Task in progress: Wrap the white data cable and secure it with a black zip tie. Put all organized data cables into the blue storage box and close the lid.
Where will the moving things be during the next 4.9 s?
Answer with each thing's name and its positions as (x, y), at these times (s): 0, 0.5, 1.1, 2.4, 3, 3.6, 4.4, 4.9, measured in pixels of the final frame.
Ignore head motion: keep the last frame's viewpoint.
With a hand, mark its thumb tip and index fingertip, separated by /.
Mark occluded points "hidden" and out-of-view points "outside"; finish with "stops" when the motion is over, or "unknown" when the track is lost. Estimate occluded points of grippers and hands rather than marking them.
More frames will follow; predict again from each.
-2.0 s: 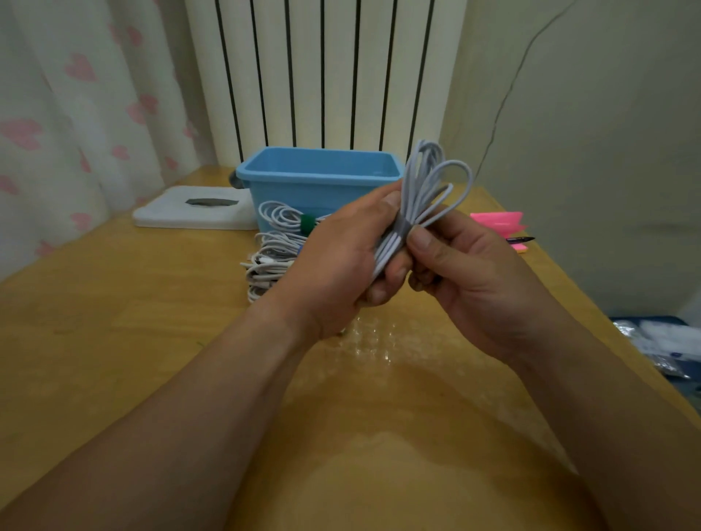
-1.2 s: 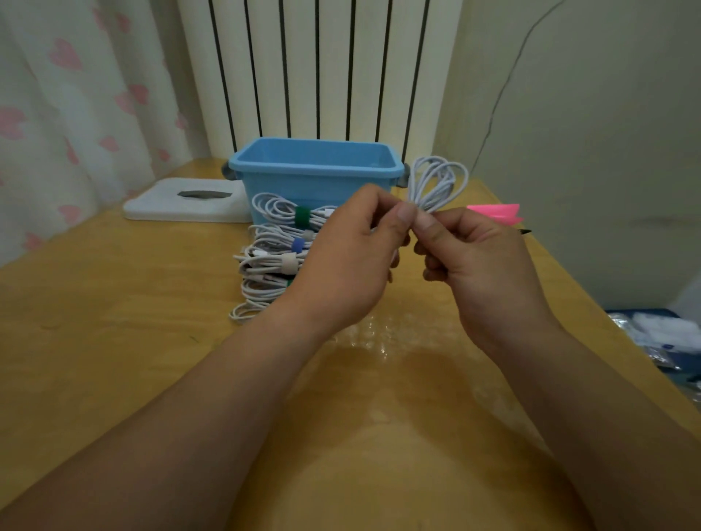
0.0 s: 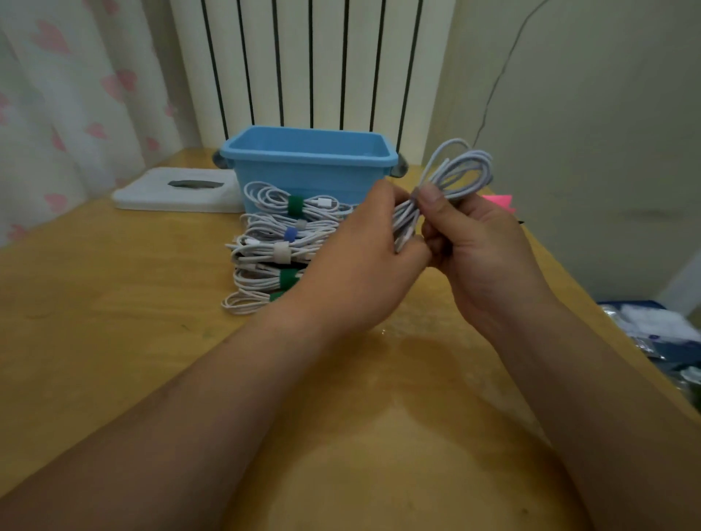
white coiled cable with gray tie: (427, 195) (410, 186) (420, 193) (271, 335) (294, 307) (303, 310) hidden hidden
bunch of tied white cables: (283, 247) (283, 247) (283, 247) (283, 247) (295, 272) (283, 271) (288, 274) (292, 252)
left hand: (419, 225)/(415, 217) (391, 193)/(412, 226) (395, 186)/(414, 216) (260, 325)/(264, 292) (297, 317)/(285, 259) (282, 312)/(300, 244) (269, 308)/(300, 250) (268, 290)/(285, 241)
right hand: (421, 194)/(412, 210) (418, 193)/(418, 218) (425, 187)/(392, 200) (266, 304)/(271, 292) (288, 218)/(301, 242) (259, 296)/(263, 251) (271, 315)/(282, 246) (300, 289)/(288, 236)

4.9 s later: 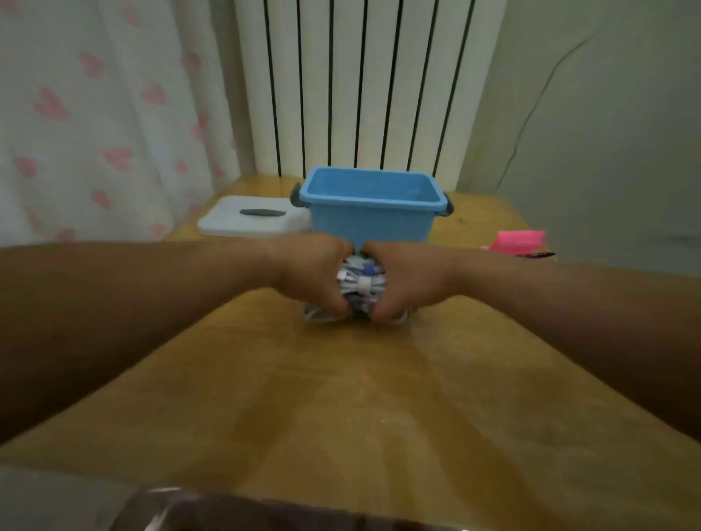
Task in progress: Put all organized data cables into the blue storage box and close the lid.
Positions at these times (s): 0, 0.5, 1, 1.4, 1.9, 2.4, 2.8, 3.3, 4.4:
bunch of tied white cables: (361, 285) (392, 145) (373, 207) (377, 209) (376, 199) (376, 199) (376, 199) hidden hidden
white box lid with gray handle: (257, 217) (257, 217) (257, 217) (257, 217) (257, 217) (250, 214) (210, 177) (361, 166) (371, 188)
left hand: (346, 317)/(355, 276) (376, 171)/(378, 133) (360, 221)/(359, 210) (358, 222)/(349, 207) (228, 226)/(214, 208) (220, 220)/(220, 224) (179, 210)/(179, 224) (311, 184)/(305, 179) (317, 185)/(291, 189)
right hand: (372, 317)/(359, 273) (398, 177)/(394, 132) (372, 222)/(375, 210) (377, 210)/(369, 206) (252, 236)/(251, 226) (269, 216)/(299, 202) (200, 175)/(221, 148) (405, 163)/(412, 157) (432, 182)/(453, 174)

